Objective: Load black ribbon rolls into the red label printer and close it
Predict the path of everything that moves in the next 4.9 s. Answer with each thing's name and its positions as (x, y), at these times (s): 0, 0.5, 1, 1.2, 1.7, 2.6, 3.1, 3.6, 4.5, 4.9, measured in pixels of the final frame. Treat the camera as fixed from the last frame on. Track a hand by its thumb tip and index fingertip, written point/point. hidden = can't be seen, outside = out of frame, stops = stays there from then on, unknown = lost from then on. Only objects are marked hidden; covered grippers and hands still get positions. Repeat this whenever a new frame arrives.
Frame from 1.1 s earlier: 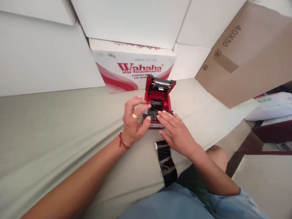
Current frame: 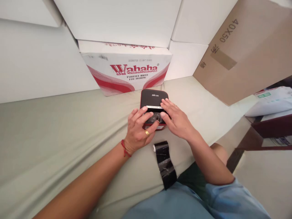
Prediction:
black ribbon roll: hidden hidden hidden hidden hidden (149, 106) (149, 111) (151, 155) (143, 170) (143, 170)
black ribbon roll: (165, 163) (165, 163) (165, 163) (165, 163) (165, 163) (165, 163) (165, 163) (165, 163) (166, 161) (157, 118)
left hand: (151, 126)/(159, 125) (142, 116)/(144, 101) (139, 106)/(138, 85) (142, 96)/(143, 87) (143, 115)/(133, 89) (143, 117)/(132, 93) (143, 117)/(137, 95) stops
right hand: (159, 112)/(156, 105) (156, 117)/(157, 105) (157, 117)/(155, 104) (157, 116)/(154, 104) (160, 119)/(154, 109) (161, 101)/(160, 112) (155, 107)/(153, 107) (151, 150)/(148, 143) (167, 154)/(164, 154) (161, 109)/(156, 105)

